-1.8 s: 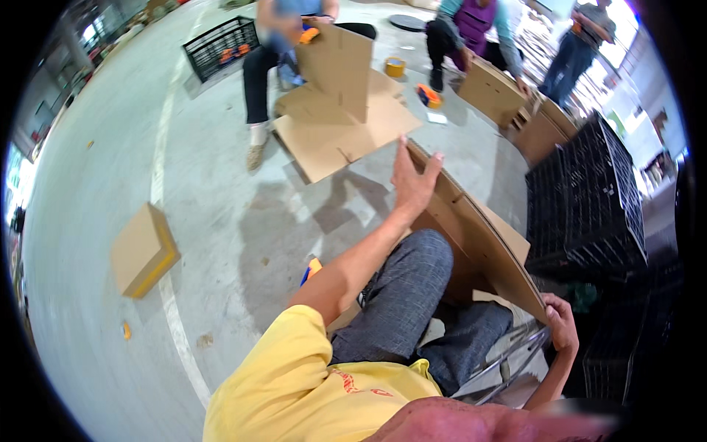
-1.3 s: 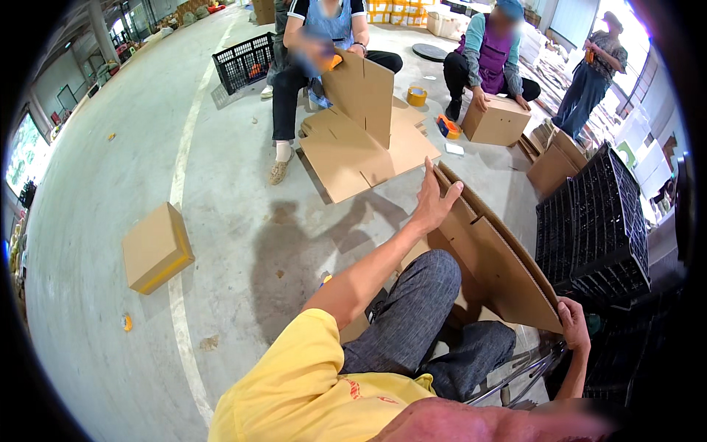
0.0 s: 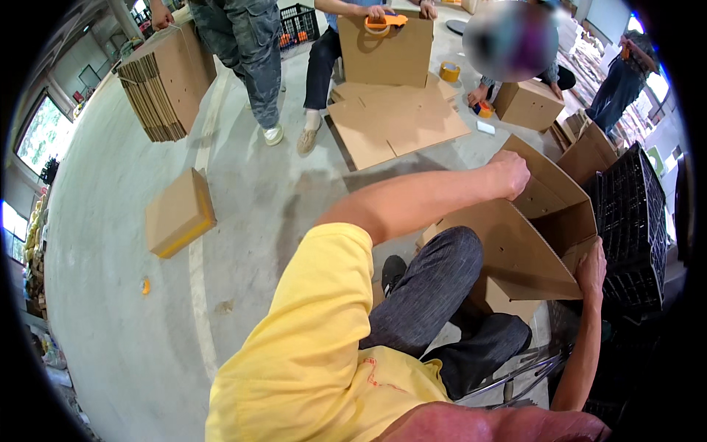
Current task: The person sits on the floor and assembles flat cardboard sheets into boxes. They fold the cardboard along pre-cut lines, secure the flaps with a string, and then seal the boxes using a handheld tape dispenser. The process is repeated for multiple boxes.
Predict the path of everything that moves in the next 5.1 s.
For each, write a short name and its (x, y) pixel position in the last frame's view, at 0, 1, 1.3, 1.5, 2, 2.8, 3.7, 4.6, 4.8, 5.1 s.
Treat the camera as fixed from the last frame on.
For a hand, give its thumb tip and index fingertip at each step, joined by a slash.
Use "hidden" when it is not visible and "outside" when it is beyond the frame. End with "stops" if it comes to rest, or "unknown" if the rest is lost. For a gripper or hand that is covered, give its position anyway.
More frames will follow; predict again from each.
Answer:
brown cardboard box: (528, 227) (525, 220) (519, 215) (512, 218) (506, 222) (507, 219) (512, 241) (510, 233) (505, 229) (510, 242)
left hand: (510, 187)/(508, 186) (521, 203)/(510, 176) (519, 217)/(501, 198) (522, 223)/(500, 204) (522, 214)/(499, 200) (499, 173)/(496, 149) (568, 202)/(586, 185) (558, 269)/(571, 266) (562, 264)/(579, 257) (515, 210)/(523, 192)
right hand: (590, 252)/(598, 237) (574, 230)/(573, 213) (576, 210)/(573, 212) (571, 230)/(567, 222) (557, 230)/(553, 227) (552, 253)/(556, 251) (548, 273)/(548, 269) (557, 275)/(573, 273) (562, 270)/(552, 266) (564, 275)/(552, 274)

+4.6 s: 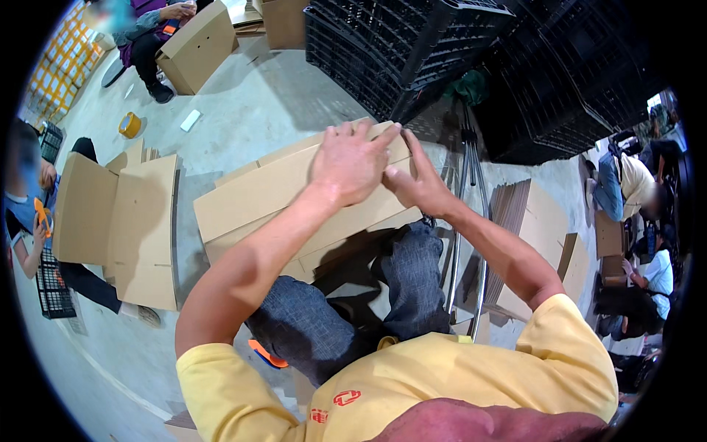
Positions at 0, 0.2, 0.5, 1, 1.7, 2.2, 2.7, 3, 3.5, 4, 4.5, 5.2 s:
brown cardboard box: (304, 199) (298, 198) (316, 197) (302, 211) (312, 187) (307, 198) (316, 211) (319, 208) (324, 210) stops
orange and blue tape dispenser: (267, 355) (267, 355) (267, 355) (267, 355) (266, 350) (202, 343) (406, 188) (445, 165) (448, 156) (448, 156) (473, 157) (471, 147)
left hand: (384, 153)/(394, 128) (382, 144)/(390, 113) (279, 182)/(264, 153) (248, 212)/(214, 160) (270, 340)/(248, 338) (207, 335)/(197, 324) (361, 189)/(318, 142) (363, 183)/(335, 138) (363, 182)/(335, 136) (371, 182)/(345, 137) (376, 184)/(375, 115) (364, 177)/(379, 130)
right hand: (390, 160)/(404, 125) (390, 143)/(377, 145) (397, 138)/(386, 146) (413, 127)/(401, 133) (407, 126)/(398, 135) (392, 135)/(379, 137) (380, 139)/(368, 140) (374, 140)/(365, 135) (412, 127)/(392, 151) (399, 117)/(384, 144) (396, 127)/(386, 146) (427, 120)/(423, 133)

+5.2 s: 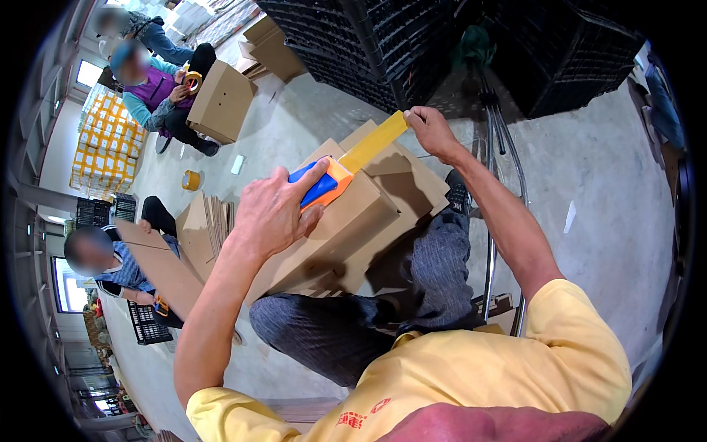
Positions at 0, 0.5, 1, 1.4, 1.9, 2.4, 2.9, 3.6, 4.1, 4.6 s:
brown cardboard box: (337, 227) (345, 221) (340, 220) (299, 240) (293, 232) (293, 228) (279, 238) (317, 216) (321, 213) (288, 251)
orange and blue tape dispenser: (318, 183) (332, 171) (326, 171) (318, 183) (267, 218) (272, 212) (207, 286) (267, 276) (266, 285) (310, 334)
left hand: (317, 208)/(321, 162) (322, 201)/(327, 159) (326, 199)/(329, 156) (309, 196)/(323, 158) (278, 220)/(290, 183) (278, 230)/(296, 187) (215, 286)/(227, 251) (291, 276)/(277, 256) (302, 285)/(302, 277) (316, 329)/(308, 323)
right hand: (406, 114)/(412, 127) (373, 180)/(378, 188) (352, 151)/(356, 140) (354, 167)/(353, 152) (324, 160)/(330, 155) (329, 158)/(336, 153) (339, 149)/(347, 147) (382, 105)/(389, 101) (383, 107)/(390, 103) (358, 149)/(359, 147)

